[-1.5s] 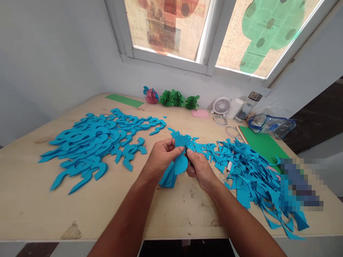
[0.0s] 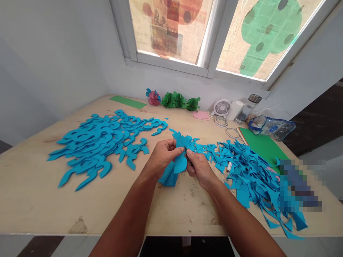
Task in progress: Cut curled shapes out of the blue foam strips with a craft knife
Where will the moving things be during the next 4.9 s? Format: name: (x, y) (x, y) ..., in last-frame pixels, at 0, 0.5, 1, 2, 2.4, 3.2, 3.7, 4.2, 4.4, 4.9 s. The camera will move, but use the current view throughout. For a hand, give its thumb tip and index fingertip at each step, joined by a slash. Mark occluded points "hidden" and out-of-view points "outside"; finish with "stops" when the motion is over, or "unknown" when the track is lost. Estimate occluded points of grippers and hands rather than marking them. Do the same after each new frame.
blue foam piece with curved cuts: (181, 153) (182, 152) (183, 153) (183, 153) (182, 155) (181, 157) (180, 159) (179, 160) (178, 162) (176, 165)
left hand: (188, 149)/(183, 152) (186, 147)/(180, 152) (188, 149)/(182, 154) (187, 149)/(181, 153) (188, 150)/(182, 154) (187, 149)/(183, 154) (187, 150)/(182, 156) (186, 151)/(182, 156) (186, 152)/(181, 156) (185, 155)/(181, 160)

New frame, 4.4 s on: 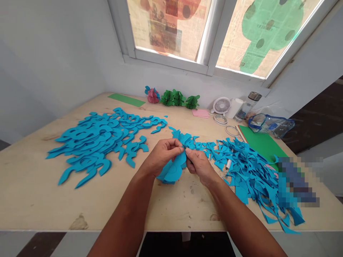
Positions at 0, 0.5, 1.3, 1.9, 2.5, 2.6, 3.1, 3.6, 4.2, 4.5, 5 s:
blue foam piece with curved cuts: (177, 159) (175, 162) (182, 148) (185, 144) (185, 138) stops
small black craft snips: (186, 152) (185, 154) (193, 148) (200, 149) (192, 157) stops
left hand: (185, 149)/(181, 154) (184, 153)/(181, 158) (180, 138)/(176, 142) (184, 141)/(179, 145) (185, 141)/(182, 140) stops
right hand: (186, 148)/(192, 165) (186, 151)/(186, 167) (184, 152)/(187, 154) (197, 141)/(193, 146) (189, 146)/(184, 153) stops

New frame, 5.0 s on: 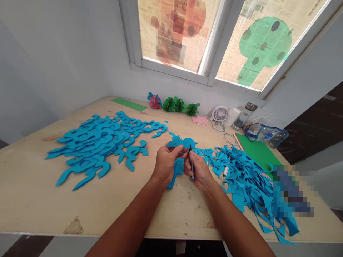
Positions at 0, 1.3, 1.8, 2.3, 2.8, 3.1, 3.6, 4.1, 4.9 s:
left hand: (186, 146)/(184, 147) (185, 146)/(182, 147) (183, 145)/(181, 146) (188, 148)/(184, 157) (187, 150)/(184, 158) (187, 150)/(185, 155) (186, 150)/(184, 155) (186, 150)/(182, 156) (184, 152)/(179, 156)
right hand: (190, 152)/(184, 158) (190, 151)/(185, 159) (189, 151)/(184, 160) (188, 153)/(184, 162) (187, 152)/(183, 162) (188, 152)/(184, 162) (187, 152)/(183, 163) (186, 154)/(182, 165) (185, 154)/(182, 166)

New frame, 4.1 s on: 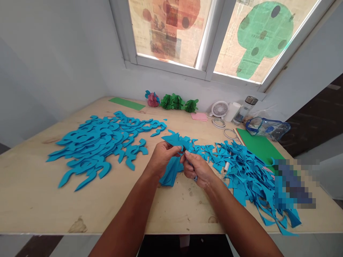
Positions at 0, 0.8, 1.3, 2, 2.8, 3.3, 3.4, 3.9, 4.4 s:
blue foam piece with curved cuts: (178, 142) (178, 143) (179, 142) (179, 142) (180, 145) (184, 147) (184, 148) (186, 150) (183, 144)
small black craft snips: (188, 159) (188, 160) (189, 161) (188, 161) (194, 149) (200, 148) (200, 148) (201, 145) (188, 153)
left hand: (185, 148)/(181, 154) (183, 149)/(178, 154) (183, 147)/(179, 150) (183, 148)/(177, 152) (184, 144)/(180, 147) (190, 149)/(188, 150) (189, 147)/(185, 148) (187, 148)/(183, 149) (185, 145)/(180, 145)
right hand: (185, 151)/(181, 162) (184, 151)/(181, 163) (184, 151)/(182, 163) (184, 152)/(180, 164) (186, 150)/(187, 156) (190, 148)/(192, 152) (190, 148)/(193, 152) (195, 145)/(194, 149) (188, 147)/(183, 159)

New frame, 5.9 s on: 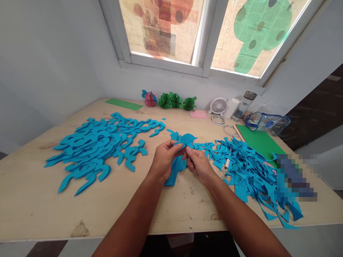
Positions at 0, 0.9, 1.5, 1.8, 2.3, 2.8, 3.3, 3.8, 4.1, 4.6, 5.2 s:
right hand: (187, 146)/(184, 159) (185, 147)/(184, 161) (186, 146)/(185, 160) (186, 146)/(185, 160) (188, 146)/(186, 160) (189, 146)/(185, 159) (188, 146)/(185, 159) (189, 146)/(187, 159) (189, 145)/(190, 159) (187, 146)/(187, 160) (187, 146)/(192, 161)

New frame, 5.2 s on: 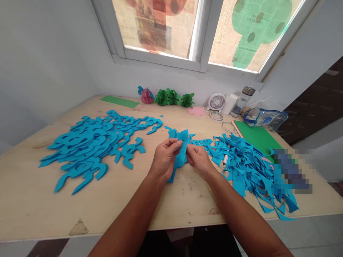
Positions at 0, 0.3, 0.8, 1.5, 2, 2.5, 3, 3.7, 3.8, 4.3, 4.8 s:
blue foam piece with curved cuts: (182, 147) (182, 147) (181, 147) (183, 148) (181, 145) (185, 139) (181, 137) (182, 138) stops
small black craft snips: (188, 148) (187, 148) (188, 146) (210, 139) (194, 142) (200, 141) (191, 146) (188, 148) stops
left hand: (184, 142)/(179, 143) (184, 142)/(179, 143) (182, 142)/(177, 141) (185, 143)/(181, 144) (180, 140)/(177, 140) (190, 147)/(186, 148) (179, 141)/(177, 140) (183, 142)/(180, 144) stops
right hand: (185, 143)/(189, 158) (185, 143)/(188, 158) (188, 141)/(188, 154) (201, 137)/(201, 140) (185, 145)/(186, 148) (190, 142)/(192, 145) (190, 139)/(184, 151) (187, 141)/(183, 155) stops

